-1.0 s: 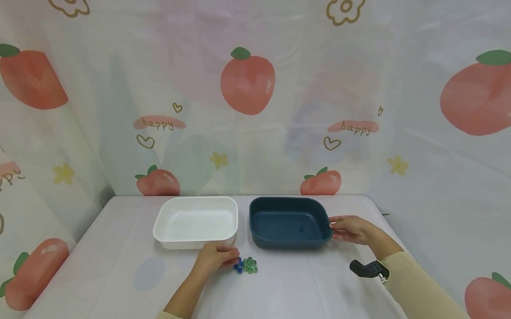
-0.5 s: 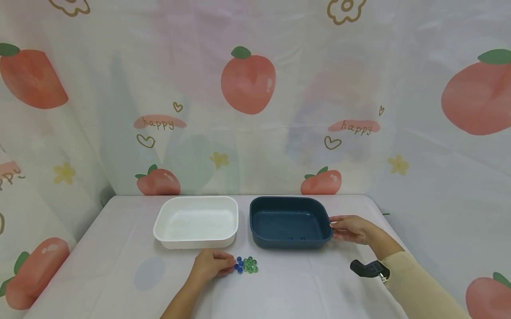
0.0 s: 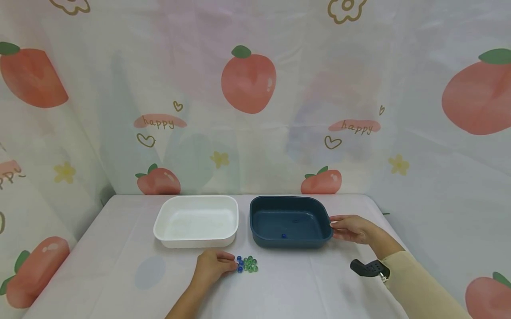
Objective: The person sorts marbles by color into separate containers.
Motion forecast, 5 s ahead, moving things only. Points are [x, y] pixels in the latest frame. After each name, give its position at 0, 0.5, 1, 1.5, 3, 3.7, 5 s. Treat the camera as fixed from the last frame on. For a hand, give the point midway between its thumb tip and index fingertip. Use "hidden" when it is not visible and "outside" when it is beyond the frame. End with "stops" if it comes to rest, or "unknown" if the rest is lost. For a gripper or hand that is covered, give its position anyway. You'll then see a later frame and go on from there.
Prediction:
blue glass marble: [237, 266] [236, 262] [236, 261] [235, 258] [252, 243] hidden hidden
left hand: [246, 262] [246, 264] [245, 264] [245, 261] [259, 241] [267, 232] [271, 227]

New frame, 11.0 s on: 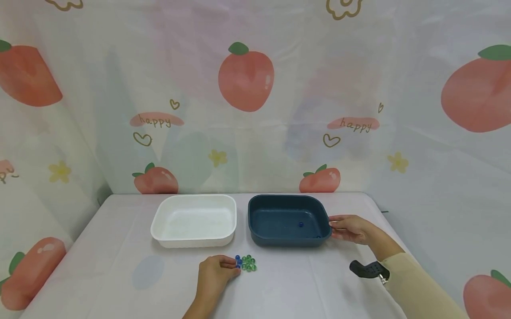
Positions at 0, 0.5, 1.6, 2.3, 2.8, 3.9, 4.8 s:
blue glass marble: [239, 266] [237, 265] [237, 262] [240, 251] [247, 242] hidden hidden
left hand: [248, 268] [247, 267] [244, 260] [249, 250] [255, 240] [266, 227] [269, 229]

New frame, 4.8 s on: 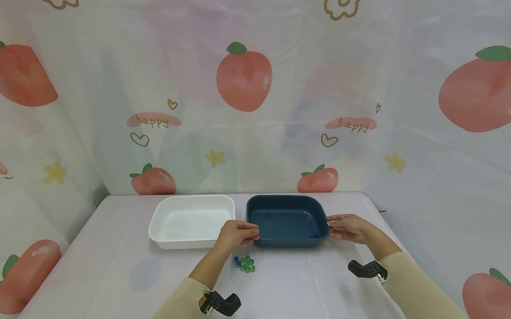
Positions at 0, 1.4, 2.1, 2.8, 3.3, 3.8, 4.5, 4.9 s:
blue glass marble: [236, 259] [236, 259] [236, 260] [236, 259] [236, 258] [237, 255] [245, 244] hidden
left hand: [267, 229] [242, 250] [245, 255] [245, 256] [245, 256] [246, 253] [253, 242] [258, 234]

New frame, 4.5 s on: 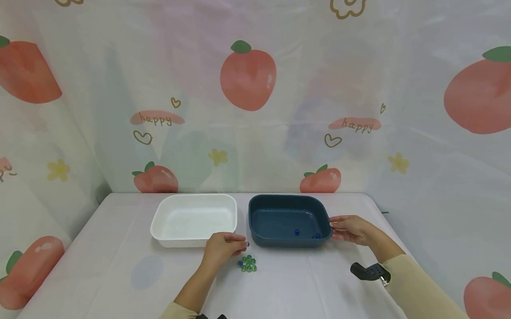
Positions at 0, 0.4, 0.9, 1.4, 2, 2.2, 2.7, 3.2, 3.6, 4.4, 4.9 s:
left hand: [255, 242] [260, 233] [265, 227] [268, 226] [269, 227] [269, 228] [267, 237] [254, 248] [246, 255] [249, 260] [251, 262]

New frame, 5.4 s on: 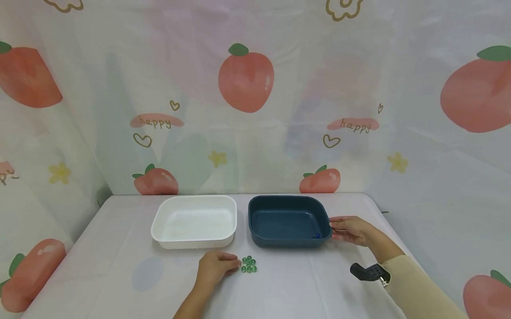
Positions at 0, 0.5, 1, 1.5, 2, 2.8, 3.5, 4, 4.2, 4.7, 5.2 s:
blue glass marble: [240, 264] [241, 260] [246, 252] [250, 243] hidden hidden hidden hidden hidden hidden hidden
left hand: [248, 261] [250, 258] [254, 250] [257, 240] [262, 231] [268, 225] [270, 225] [269, 226] [269, 226] [264, 225] [251, 222]

